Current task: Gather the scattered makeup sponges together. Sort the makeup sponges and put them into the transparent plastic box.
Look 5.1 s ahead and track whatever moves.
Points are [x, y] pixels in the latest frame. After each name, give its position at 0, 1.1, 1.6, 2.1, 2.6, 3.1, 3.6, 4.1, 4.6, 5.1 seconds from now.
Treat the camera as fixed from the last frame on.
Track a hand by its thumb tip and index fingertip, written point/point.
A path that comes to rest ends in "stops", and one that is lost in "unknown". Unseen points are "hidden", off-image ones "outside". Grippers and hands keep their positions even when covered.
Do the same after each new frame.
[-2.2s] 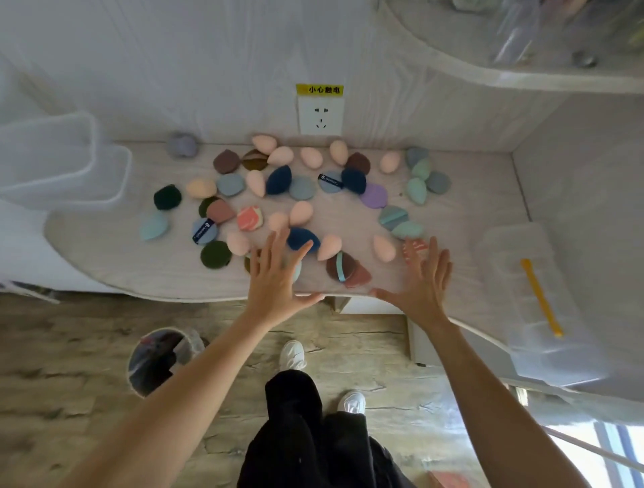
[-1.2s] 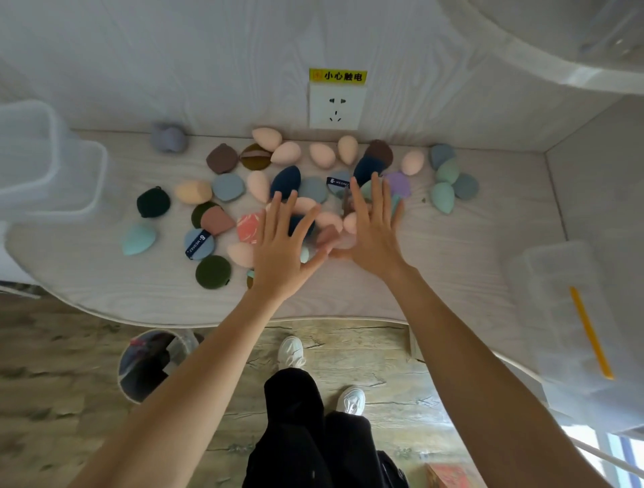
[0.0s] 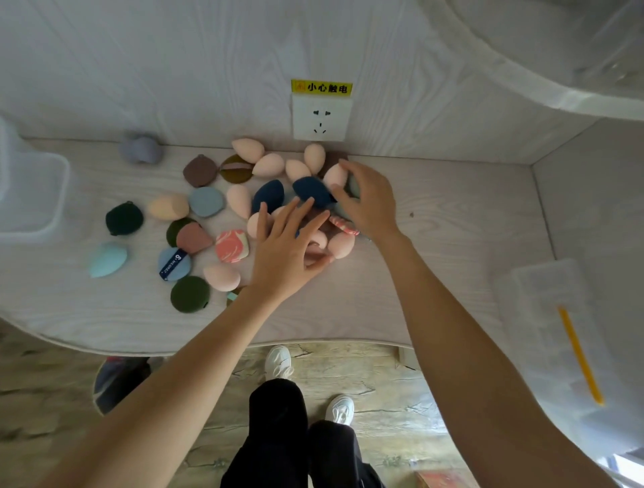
clear plastic box with hinged lid: [10, 176] [10, 176] [10, 176] [10, 176] [10, 176] [10, 176] [10, 176] [10, 176] [62, 211] [119, 270]
light turquoise teardrop sponge: [108, 260] [108, 260] [101, 240] [135, 214] [211, 190] [191, 208] stops
mint green egg sponge: hidden [285, 268] [285, 268] [285, 268] [309, 249] stops
pink egg sponge: [240, 200] [240, 200] [240, 200] [240, 200] [256, 192] stops
peach egg sponge: [168, 207] [168, 207] [168, 207] [169, 207] [228, 164] stops
navy teardrop sponge: hidden [286, 241] [286, 241] [286, 241] [307, 227] [301, 227] stops
round olive green puff: [190, 294] [190, 294] [190, 294] [190, 266] [230, 211] stops
dark green puff: [125, 218] [125, 218] [125, 218] [142, 206] [207, 172] stops
blue round puff with navy ribbon: [174, 264] [174, 264] [174, 264] [183, 252] [193, 240] [202, 227] stops
left hand: [329, 249]/[322, 212] [256, 239]/[243, 215] [111, 244]/[86, 239] [151, 214]/[139, 198] [202, 183]/[205, 163] [182, 200]/[172, 174] [166, 220]/[149, 188] outside outside [47, 318]/[43, 313]
right hand: [331, 185]/[338, 164] [308, 283]/[308, 244] [225, 312]/[209, 294] [208, 295]/[183, 278] [226, 251]/[228, 225] [237, 248]/[237, 227] [226, 255]/[217, 240] outside [95, 248]/[82, 191] [158, 310]/[151, 251]

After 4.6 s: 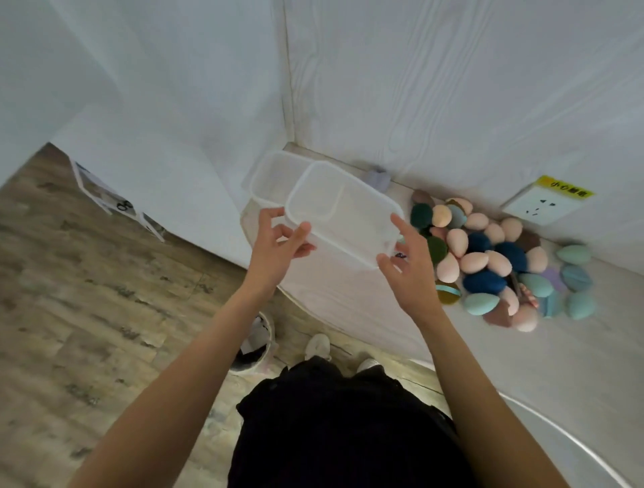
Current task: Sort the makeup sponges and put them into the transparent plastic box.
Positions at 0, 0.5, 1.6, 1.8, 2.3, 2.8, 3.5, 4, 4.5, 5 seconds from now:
clear plastic box with hinged lid: [344, 214] [354, 266] [331, 245] [340, 235] stops
light turquoise teardrop sponge: [390, 233] [390, 233] [390, 233] [390, 233] [394, 233] [414, 213] [315, 288] [315, 300] [313, 283] [317, 282]
mint green egg sponge: [480, 303] [480, 303] [480, 303] [480, 303] [478, 302] [476, 300] [384, 263] [368, 263] [334, 272] [333, 279]
left hand: [307, 222]/[288, 212] [316, 282]/[306, 276] [305, 292]/[291, 284] [304, 285]/[288, 279] [402, 238]/[408, 222] [426, 220]/[433, 204] [323, 291]/[332, 282] [322, 315]/[329, 288] [313, 287]/[323, 276] [319, 288]/[330, 265]
right hand: [380, 252]/[392, 214] [387, 307]/[398, 264] [379, 201]/[378, 204] [419, 239]/[415, 228] [469, 304]/[479, 296] [477, 311]/[497, 304] [383, 276]/[393, 258] [379, 265]/[370, 258] [340, 272]/[337, 267] [351, 263]/[344, 261]

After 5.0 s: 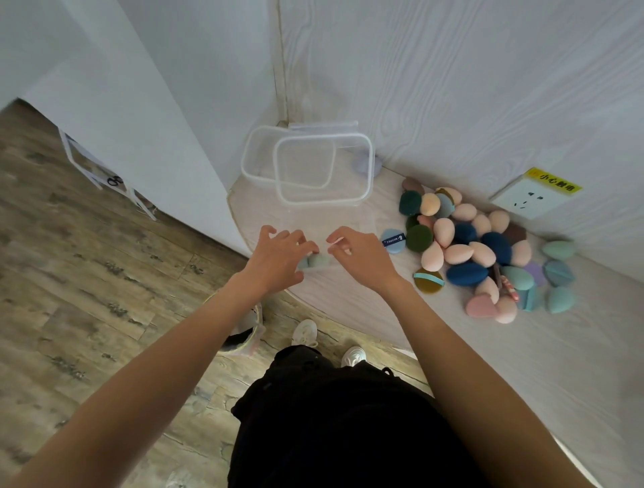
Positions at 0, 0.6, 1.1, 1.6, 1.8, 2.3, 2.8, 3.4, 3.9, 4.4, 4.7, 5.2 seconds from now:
light turquoise teardrop sponge: [303, 264] [319, 264] hidden hidden hidden hidden hidden hidden hidden hidden hidden hidden
mint green egg sponge: [317, 261] [333, 261] [331, 257] [325, 257] [323, 259] [328, 263] hidden hidden hidden hidden hidden [321, 237]
pink egg sponge: [433, 257] [436, 251] [345, 249] stops
pink egg sponge: [444, 231] [444, 231] [444, 231] [444, 231] [444, 231] [444, 231] [443, 226] [399, 241] [359, 254] [359, 256] [359, 256] hidden
peach egg sponge: [430, 204] [430, 204] [430, 204] [430, 204] [430, 204] [430, 204] [430, 204] [430, 204] [430, 204] [430, 204] [428, 206] [325, 227]
left hand: [302, 269]/[314, 246] [333, 270]/[319, 255] [332, 264]/[318, 255] [330, 264]/[331, 243] [329, 262]/[328, 251] [333, 262]/[337, 246] [337, 269]/[344, 245] [335, 265]/[341, 246] [337, 265]/[342, 242] [330, 273]/[332, 251] [337, 268]/[334, 251] [321, 255]/[318, 244]
right hand: [335, 245]/[329, 242] [434, 250]/[450, 239] [352, 243]/[348, 239] [343, 248]/[345, 248] [352, 243]/[351, 243] [350, 241]/[348, 242] [448, 233]/[452, 218] [357, 240]/[355, 238] [351, 240]/[361, 238] [414, 215]/[409, 208] [424, 212]/[433, 189] [327, 232]/[327, 219]

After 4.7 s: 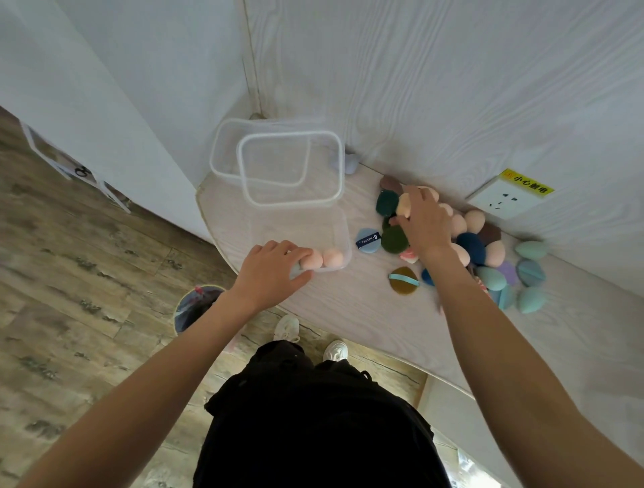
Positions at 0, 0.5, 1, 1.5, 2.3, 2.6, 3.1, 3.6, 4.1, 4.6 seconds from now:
clear plastic box with hinged lid: [296, 213] [296, 213] [296, 213] [296, 213] [317, 215] [318, 218] [319, 228] [316, 222] stops
light turquoise teardrop sponge: hidden hidden [212, 254] [212, 254] [212, 254] [212, 254] hidden hidden hidden [278, 263]
mint green egg sponge: hidden [271, 254] [242, 257] [242, 257] [242, 257] [242, 257] [265, 254] [273, 265] [291, 265] [298, 268]
pink egg sponge: [312, 260] [312, 260] [312, 260] [312, 260] [312, 260] [312, 260] [306, 265] [297, 270] [310, 268] [313, 271]
peach egg sponge: [404, 205] [297, 229] [270, 241] [261, 246] [290, 239] hidden hidden hidden hidden hidden
left hand: [309, 272]/[307, 253] [292, 259]/[290, 247] [265, 255]/[262, 231] [272, 274]/[274, 237] [276, 243]/[285, 237] [294, 244]/[296, 239] [301, 266]/[302, 249] [291, 282]/[293, 261] [295, 284]/[298, 261] [298, 270]/[298, 259]
right hand: [400, 213]/[409, 188] [298, 234]/[300, 220] [269, 240]/[278, 234] [282, 250]/[275, 233] [345, 241]/[338, 227] [336, 247]/[346, 236] [324, 267]/[337, 250] [312, 268]/[315, 257] [331, 265]/[322, 249] [331, 264]/[317, 253]

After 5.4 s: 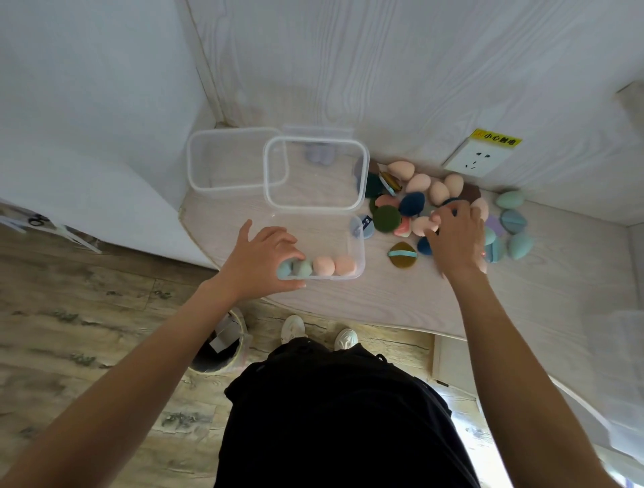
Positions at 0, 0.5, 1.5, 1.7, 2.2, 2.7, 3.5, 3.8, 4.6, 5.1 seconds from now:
pink egg sponge: [436, 218] [309, 244] hidden hidden hidden hidden hidden hidden hidden hidden
pink egg sponge: [423, 226] [423, 226] [434, 214] [430, 212] [328, 243] [322, 248] [323, 247] [324, 247] [318, 252] [319, 253]
navy teardrop sponge: [412, 204] [412, 204] [412, 204] [412, 204] [412, 204] [412, 204] [422, 202] [350, 229] [326, 236] [333, 251]
left hand: [306, 283]/[302, 255] [303, 281]/[299, 256] [315, 276]/[304, 240] [312, 275]/[300, 243] [315, 274]/[303, 240] [328, 269]/[323, 234] [327, 281]/[324, 240] [328, 281]/[323, 238] [332, 283]/[319, 247] [332, 283]/[321, 244]
right hand: [432, 226]/[442, 217] [311, 242]/[309, 234] [438, 217]/[447, 205] [429, 215]/[439, 204] [332, 239]/[325, 229] [328, 236]/[325, 219] [429, 208]/[435, 193] [348, 238]/[350, 219] [337, 230]/[322, 217] [334, 249]/[329, 246]

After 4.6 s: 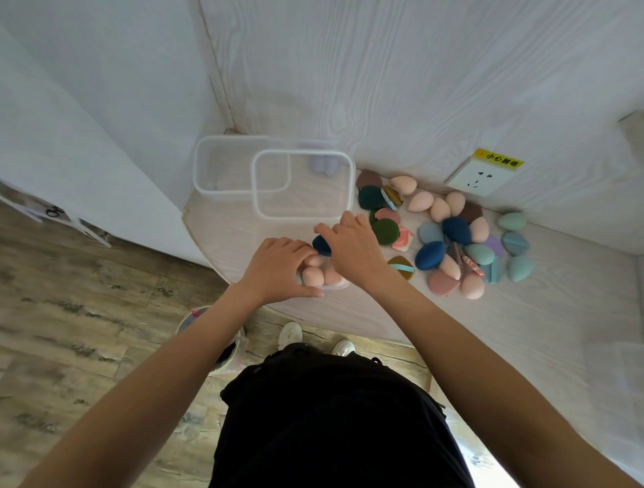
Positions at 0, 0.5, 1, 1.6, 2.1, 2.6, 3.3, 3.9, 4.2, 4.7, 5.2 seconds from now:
navy teardrop sponge: [322, 244] [329, 260] [333, 255] [333, 255] [333, 255] [333, 255] [333, 255] [333, 255] [333, 255] hidden hidden
navy teardrop sponge: [430, 256] [430, 256] [411, 246] [392, 235] [320, 238] [317, 241] [327, 237] [327, 237] [327, 237] hidden hidden
navy teardrop sponge: [457, 230] [457, 230] [457, 230] [457, 230] [457, 230] [457, 230] [457, 230] [448, 236] [392, 238] [304, 241] [299, 243]
right hand: [333, 239]/[320, 226] [329, 259]/[325, 255] [397, 236]/[381, 223] [379, 238]/[388, 220] [333, 255]/[328, 242] [330, 251]/[330, 249] [387, 230]/[382, 223] [451, 244]/[459, 230] [391, 240]/[395, 224] [316, 251]/[304, 241] [304, 241]/[302, 242]

